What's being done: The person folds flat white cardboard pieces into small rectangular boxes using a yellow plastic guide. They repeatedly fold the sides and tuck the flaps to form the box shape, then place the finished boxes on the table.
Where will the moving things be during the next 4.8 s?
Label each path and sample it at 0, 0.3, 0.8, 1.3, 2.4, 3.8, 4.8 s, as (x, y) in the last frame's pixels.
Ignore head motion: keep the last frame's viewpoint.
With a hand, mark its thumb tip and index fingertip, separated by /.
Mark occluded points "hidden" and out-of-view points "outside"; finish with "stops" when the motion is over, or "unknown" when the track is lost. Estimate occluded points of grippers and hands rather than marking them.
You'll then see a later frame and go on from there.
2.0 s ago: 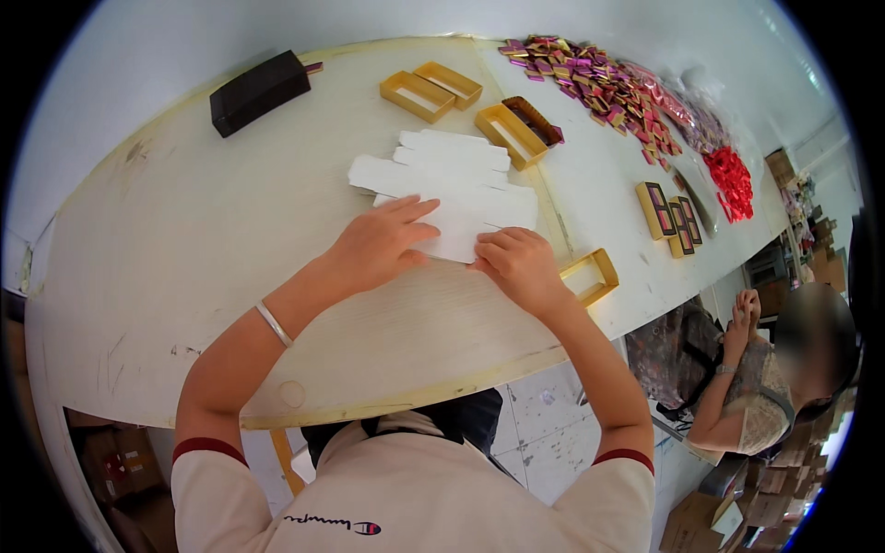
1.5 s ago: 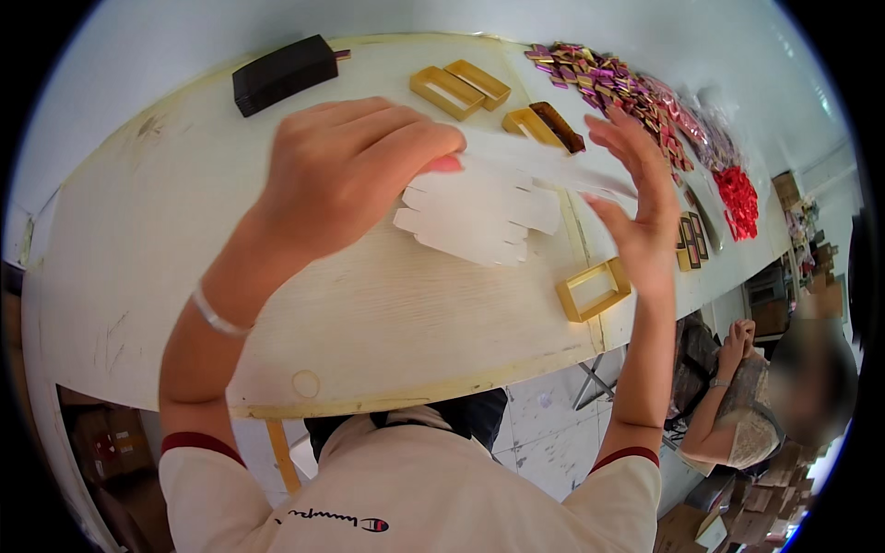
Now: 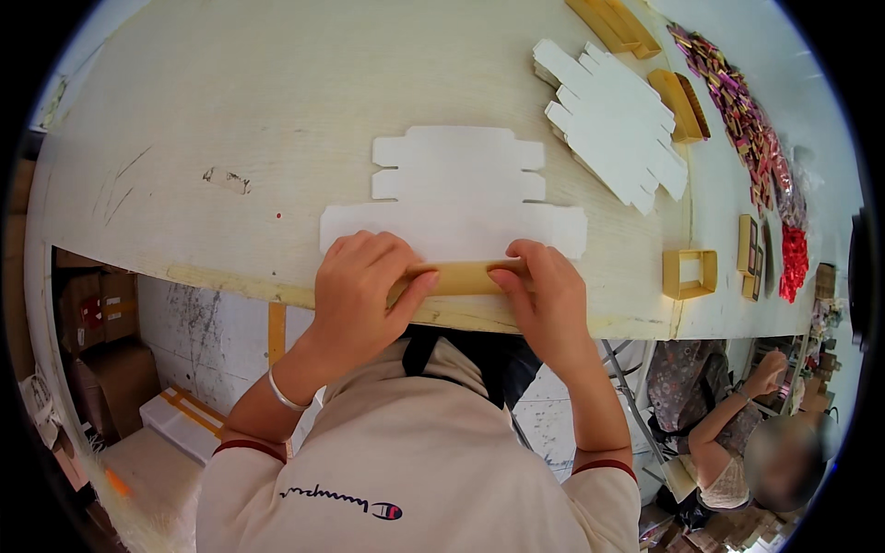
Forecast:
white and gold cardboard box blank: (456, 214) (455, 213) (456, 220) (457, 212) (440, 270) (426, 238) (425, 227)
left hand: (426, 286)/(415, 274) (436, 293)/(439, 269) (426, 300)/(437, 277) (433, 272)/(435, 264) (428, 233)/(445, 217) (410, 306)/(417, 273) (403, 262)/(395, 253)
right hand: (494, 278)/(508, 263) (496, 284)/(499, 254) (488, 312)/(485, 277) (488, 290)/(486, 278) (476, 338)/(460, 311) (471, 296)/(472, 265) (462, 274)/(473, 248)

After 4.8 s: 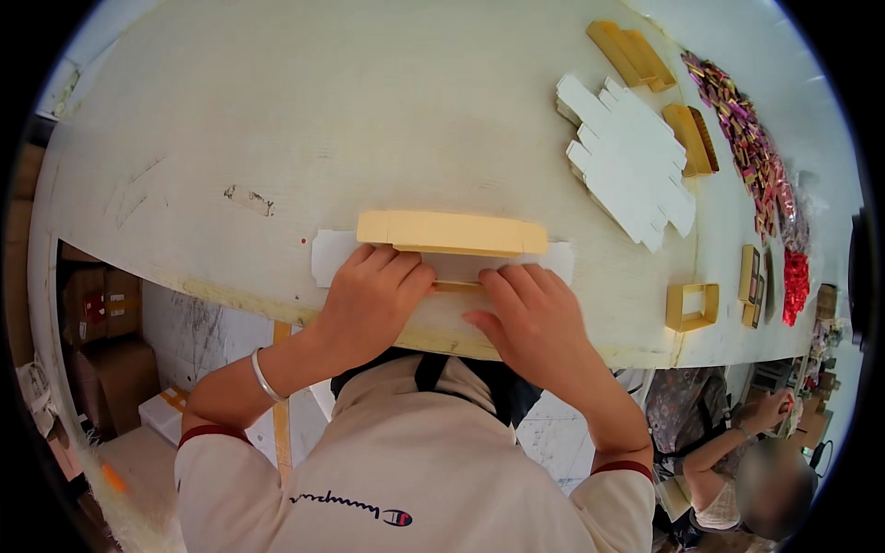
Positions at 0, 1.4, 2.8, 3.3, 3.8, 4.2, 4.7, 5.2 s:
white and gold cardboard box blank: (448, 259) (462, 245) (475, 232) (472, 243) (482, 247) (489, 262) (483, 244) (475, 239)
left hand: (423, 290)/(417, 282) (451, 306)/(431, 270) (465, 293)/(465, 286) (454, 299)/(455, 292) (442, 334)/(457, 332) (437, 345)/(456, 339) (469, 337)/(457, 332) (470, 326)/(466, 298)
right hand: (481, 305)/(494, 282) (476, 308)/(465, 285) (488, 299)/(503, 290) (501, 319)/(501, 316) (492, 314)/(502, 310) (488, 340)/(493, 335) (490, 334)/(490, 322) (495, 328)/(498, 305)

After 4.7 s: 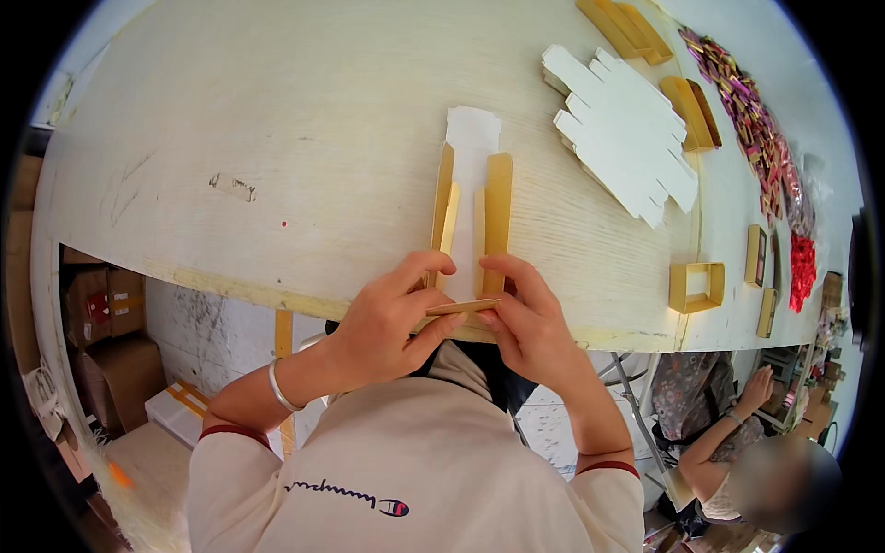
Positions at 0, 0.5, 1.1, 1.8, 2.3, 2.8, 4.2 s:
white and gold cardboard box blank: (469, 221) (460, 216) (478, 212) (466, 210) (469, 207) (464, 211) (490, 261)
left hand: (456, 319)/(443, 314) (456, 307)/(451, 277) (443, 300)/(458, 289) (433, 302)/(453, 285) (440, 299)/(448, 287) (434, 306)/(438, 298) (450, 245)/(455, 235)
right hand: (480, 316)/(479, 302) (485, 310)/(485, 285) (480, 312)/(477, 285) (499, 304)/(462, 279) (469, 303)/(472, 282) (477, 313)/(471, 298) (486, 309)/(483, 299)

